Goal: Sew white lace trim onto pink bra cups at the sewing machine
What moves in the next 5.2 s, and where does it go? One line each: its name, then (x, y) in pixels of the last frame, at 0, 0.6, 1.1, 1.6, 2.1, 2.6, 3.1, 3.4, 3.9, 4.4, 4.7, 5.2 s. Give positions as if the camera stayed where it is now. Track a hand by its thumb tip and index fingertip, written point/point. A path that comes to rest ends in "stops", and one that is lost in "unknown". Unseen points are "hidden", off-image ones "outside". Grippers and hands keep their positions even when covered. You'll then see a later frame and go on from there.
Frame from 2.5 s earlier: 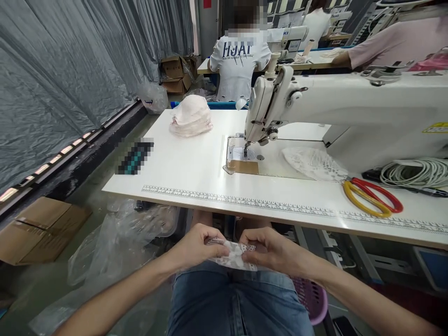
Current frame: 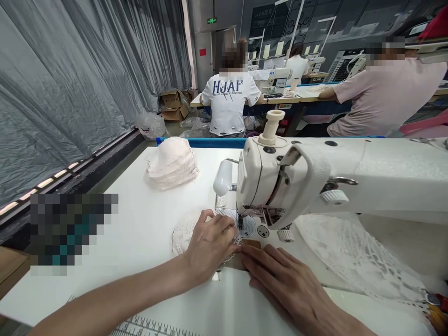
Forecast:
white lace and mesh cup piece: (199, 235) (206, 222) (209, 214) (209, 212) (210, 209) (201, 208) (251, 247) (310, 293) (286, 281) (334, 275) stops
white lace and mesh cup piece: (354, 254) (354, 254) (354, 254) (354, 254) (354, 254) (354, 254) (341, 244) (426, 295) outside outside outside outside
left hand: (239, 241)/(238, 236) (241, 222)/(234, 228) (238, 233)/(241, 237) (237, 234)/(243, 240) (234, 228)/(239, 233) (223, 227)/(230, 217) unknown
right hand: (256, 270)/(241, 262) (249, 263)/(238, 244) (250, 264)/(240, 249) (250, 265)/(242, 255) (249, 263)/(239, 248) (249, 274)/(247, 265) (341, 238)/(332, 246) unknown

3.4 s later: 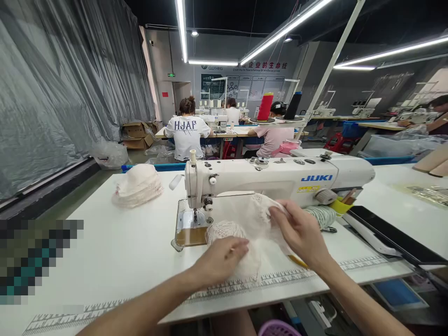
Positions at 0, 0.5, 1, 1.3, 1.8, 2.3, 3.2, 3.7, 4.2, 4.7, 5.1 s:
white lace and mesh cup piece: (234, 245) (222, 242) (248, 232) stops
white lace and mesh cup piece: (259, 217) (187, 308) outside outside outside outside (198, 240) (195, 230) (198, 226) stops
left hand: (248, 246)/(252, 247) (192, 274)/(195, 272) (188, 330)/outside outside outside (186, 290)/(184, 297) (188, 224)/(191, 227) unknown
right hand: (270, 209)/(267, 213) (225, 257)/(217, 246) outside/(184, 301) (194, 331)/outside outside (200, 285)/(213, 295) (200, 237)/(198, 233) (202, 225)/(200, 221) (198, 253)/(199, 238) (201, 237)/(204, 243) (204, 236)/(200, 237)

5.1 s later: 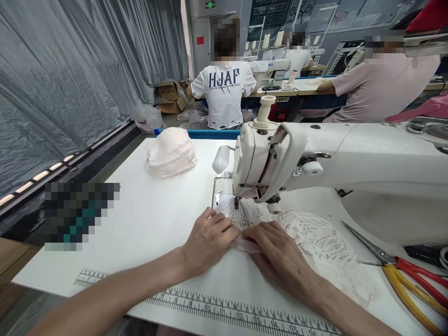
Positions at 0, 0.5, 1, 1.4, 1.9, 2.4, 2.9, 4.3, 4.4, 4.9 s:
white lace and mesh cup piece: (245, 222) (246, 223) (243, 224) (244, 224) (241, 212) (236, 202) (237, 201) (222, 204) (221, 206) (210, 209)
left hand: (237, 232)/(235, 235) (230, 236)/(232, 246) (229, 235)/(227, 248) (232, 239)/(235, 246) (231, 228)/(238, 228) (233, 214)/(239, 211) (228, 218)/(234, 222) (207, 237)/(211, 249) (213, 249)/(214, 256) (205, 233)/(211, 244)
right hand: (252, 241)/(244, 240) (253, 254)/(243, 257) (252, 259)/(239, 260) (250, 260)/(239, 262) (246, 253)/(243, 221) (245, 242)/(242, 211) (246, 241)/(244, 225) (251, 241)/(252, 214) (242, 256)/(241, 220) (248, 237)/(243, 225)

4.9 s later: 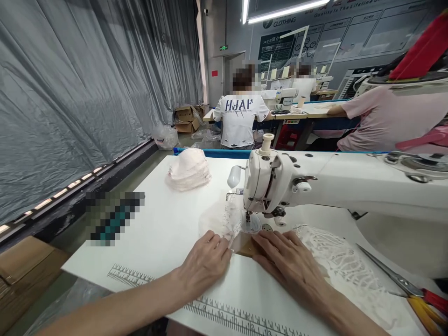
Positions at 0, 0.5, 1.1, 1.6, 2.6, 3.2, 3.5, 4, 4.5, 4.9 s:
white lace and mesh cup piece: (224, 220) (232, 220) (231, 221) (228, 221) (218, 333) (224, 322) (218, 320) (216, 316) outside outside
left hand: (219, 243)/(224, 254) (239, 247)/(238, 229) (241, 237)/(231, 229) (241, 233)/(232, 230) outside/(224, 324) outside/(222, 325) outside/(219, 330) (217, 285)/(215, 262) (228, 335)/(218, 324) outside
right hand: (259, 248)/(254, 237) (256, 251)/(253, 242) (257, 250)/(253, 244) (256, 250)/(254, 246) (234, 329)/(229, 335) outside outside unknown

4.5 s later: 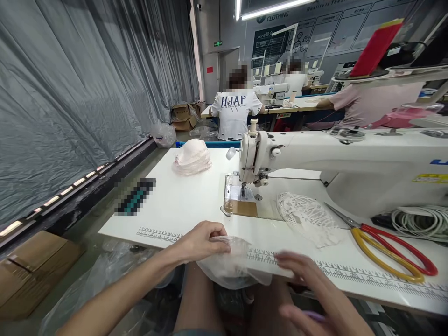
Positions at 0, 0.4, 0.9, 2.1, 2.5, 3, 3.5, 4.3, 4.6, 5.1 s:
white lace and mesh cup piece: (231, 261) outside (234, 310) (211, 225) (225, 207) stops
left hand: (231, 249)/(224, 247) (223, 310)/(229, 309) (227, 297)/(226, 293) (227, 205)/(226, 206) (237, 195)/(240, 195) (239, 196)/(244, 193) (240, 196)/(243, 193) (241, 195)/(245, 193) (240, 194)/(242, 194) (228, 180)/(232, 186)

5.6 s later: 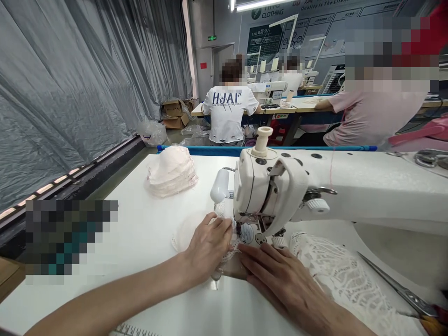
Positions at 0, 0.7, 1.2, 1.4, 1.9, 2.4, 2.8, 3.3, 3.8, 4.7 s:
white lace and mesh cup piece: (204, 238) (210, 224) (210, 221) (210, 220) (210, 215) (208, 216) (189, 246) (176, 256) hidden outside
left hand: (229, 237)/(234, 238) (231, 231)/(232, 237) (233, 248)/(239, 248) (233, 249)/(240, 247) (231, 241)/(240, 240) (214, 236)/(221, 230) (182, 268)/(182, 274) (156, 279)/(166, 286) unknown
right hand: (252, 269)/(241, 260) (248, 268)/(239, 249) (251, 268)/(242, 260) (251, 269)/(242, 260) (251, 268)/(240, 254) (253, 265)/(243, 252) (218, 305)/(213, 278) (177, 298)/(182, 295) unknown

